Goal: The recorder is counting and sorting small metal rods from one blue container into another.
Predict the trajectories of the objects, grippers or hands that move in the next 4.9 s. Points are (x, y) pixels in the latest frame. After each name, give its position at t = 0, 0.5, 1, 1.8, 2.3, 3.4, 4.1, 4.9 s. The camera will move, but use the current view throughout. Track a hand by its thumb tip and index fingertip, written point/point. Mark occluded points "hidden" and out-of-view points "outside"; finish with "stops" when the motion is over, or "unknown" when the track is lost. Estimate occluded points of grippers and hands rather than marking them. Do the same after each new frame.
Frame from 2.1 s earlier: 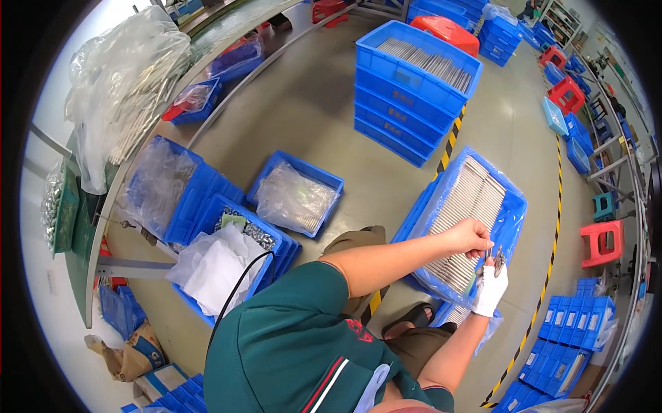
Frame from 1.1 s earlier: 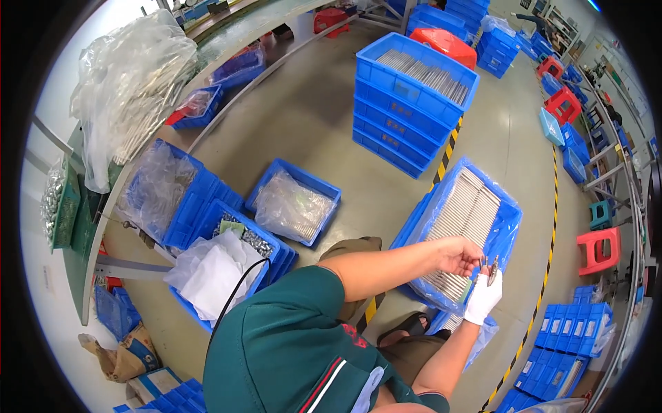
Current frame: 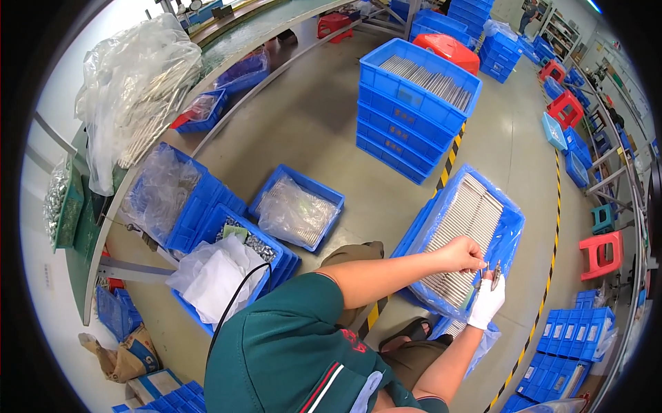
bunch of small metal rods: (493, 276) (490, 275) (487, 275) (476, 279) (471, 276) (467, 282) (461, 282) (495, 275)
left hand: (484, 265)/(480, 267) (484, 263)/(480, 262) (481, 267)/(476, 265) (480, 261)/(476, 261) (471, 262)/(469, 260) (474, 265)/(470, 264) (474, 265)/(472, 264) (475, 239)/(473, 246)
right hand: (490, 271)/(488, 274) (483, 274)/(482, 274) (483, 274)/(482, 275) (475, 276)/(469, 280) (470, 277)/(464, 278) (470, 279)/(461, 282) (463, 281)/(455, 283) (488, 273)/(482, 275)

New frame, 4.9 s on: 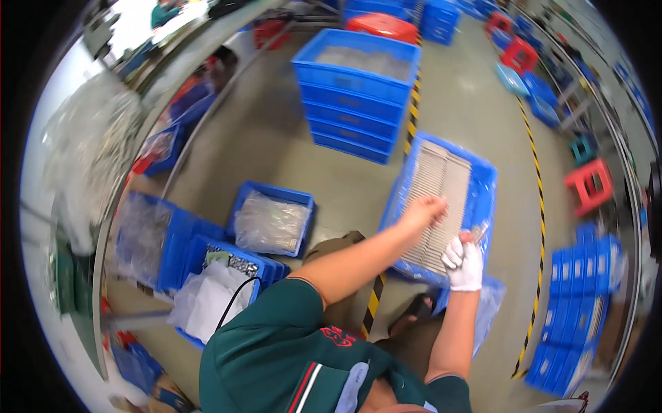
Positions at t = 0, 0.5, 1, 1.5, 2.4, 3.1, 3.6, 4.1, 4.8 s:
bunch of small metal rods: (475, 234) (456, 249) (453, 240) (438, 236) (466, 238) (468, 233) (463, 235) (455, 237) (452, 242)
left hand: (445, 204)/(445, 210) (457, 226)/(465, 232) (455, 207)/(449, 207) (453, 209)/(449, 210) (449, 221)/(452, 226) (456, 226)/(454, 228) (454, 227)/(452, 228) (453, 224)/(449, 227) (450, 220)/(445, 223)
right hand: (468, 234)/(462, 238) (488, 225)/(480, 230) (467, 230)/(456, 231) (437, 238)/(427, 245) (464, 242)/(466, 242) (464, 238)/(466, 238) (459, 240)/(463, 241) (454, 243)/(457, 243) (458, 238)/(446, 245)

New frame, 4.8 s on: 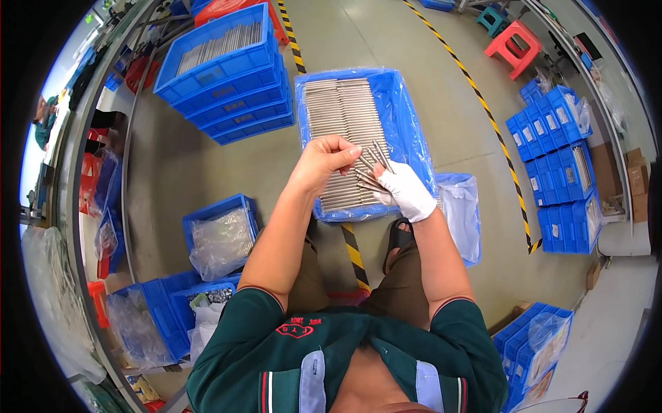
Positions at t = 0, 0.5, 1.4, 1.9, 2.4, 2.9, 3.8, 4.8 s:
bunch of small metal rods: (373, 168) (371, 171) (361, 186) (392, 158) (372, 165) (373, 153) hidden hidden
left hand: (357, 149)/(355, 154) (355, 145)/(352, 147) (357, 160)/(354, 160) (347, 133)/(347, 138) (337, 131)/(339, 134) unknown
right hand: (376, 162)/(370, 174) (375, 167)/(370, 180) (360, 185)/(365, 197) (395, 163)/(398, 165) (376, 170)/(378, 164) (378, 155)/(377, 149) (405, 129)/(392, 136) (479, 209)/(479, 207)

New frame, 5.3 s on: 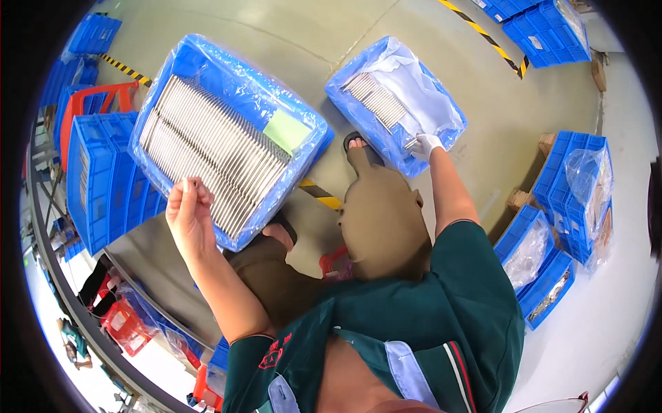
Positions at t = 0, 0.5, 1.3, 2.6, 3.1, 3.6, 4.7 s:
bunch of small metal rods: hidden hidden hidden (250, 84) (207, 158) (205, 167) (209, 185)
left hand: (185, 184)/(192, 181) (192, 185)/(200, 184) (199, 188)/(205, 189) (173, 174)/(184, 174) (180, 184)/(189, 185) (181, 182)/(188, 184) (194, 186)/(200, 191)
right hand: (416, 135)/(414, 137) (391, 118)/(398, 121) (410, 129)/(413, 128) (249, 93)/(268, 99) (205, 165)/(219, 156) (205, 174)/(217, 161) (212, 190)/(224, 178)

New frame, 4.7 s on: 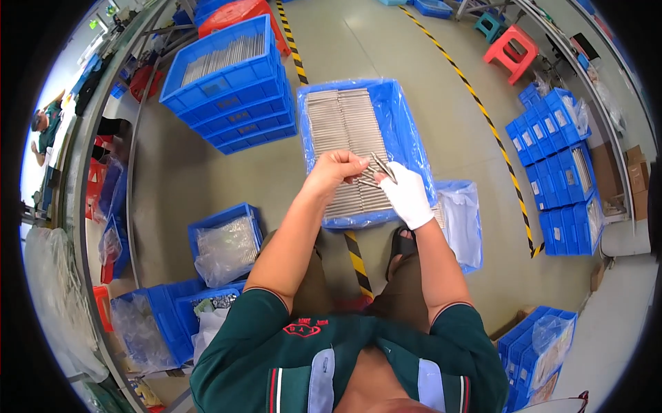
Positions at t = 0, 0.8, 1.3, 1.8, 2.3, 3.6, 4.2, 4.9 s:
bunch of small metal rods: (375, 171) (371, 180) (372, 181) (371, 186) (370, 188) (387, 187) (367, 198) (406, 151)
left hand: (367, 162)/(364, 168) (360, 157)/(358, 163) (362, 163)/(360, 165) (367, 168)/(365, 168) (367, 165)/(365, 165) (383, 166)/(393, 165) (375, 157)/(369, 158) (360, 143)/(363, 157)
right hand: (378, 175)/(385, 177) (373, 178)/(368, 184) (374, 180)/(371, 187) (370, 182)/(373, 194) (367, 189)/(373, 201) (406, 147)/(398, 156) (368, 190)/(358, 193) (404, 153)/(396, 160)

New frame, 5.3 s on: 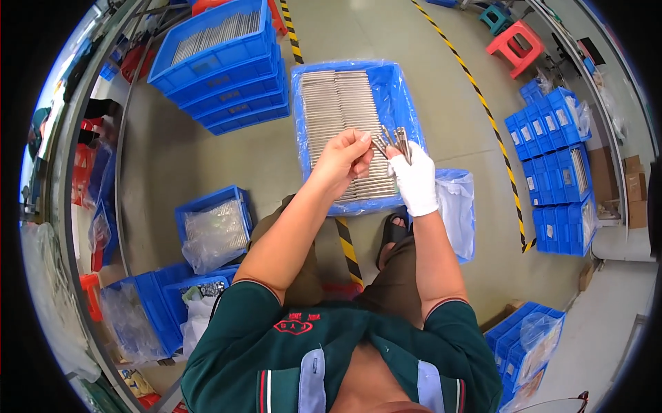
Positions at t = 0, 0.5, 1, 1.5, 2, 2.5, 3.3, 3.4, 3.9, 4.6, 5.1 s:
bunch of small metal rods: (394, 146) (387, 149) (378, 152) (376, 154) (377, 162) (377, 163) (371, 168) (372, 168) (375, 172) (374, 174) (379, 169)
left hand: (368, 135)/(368, 145) (367, 143)/(365, 149) (361, 140)/(359, 146) (357, 137)/(355, 144) (360, 146)/(357, 147) (359, 139)/(357, 144) (363, 150)/(363, 153) (364, 150)/(363, 155) (367, 155)/(366, 159) (371, 155)/(371, 160) (373, 158)/(375, 155)
right hand: (391, 148)/(391, 155) (386, 155)/(389, 158) (377, 158)/(381, 159) (377, 159)/(378, 160) (379, 164)/(378, 168) (380, 158)/(377, 170) (370, 166)/(367, 176) (372, 168)/(367, 175) (376, 168)/(370, 179) (376, 175)/(375, 173) (379, 165)/(376, 173)

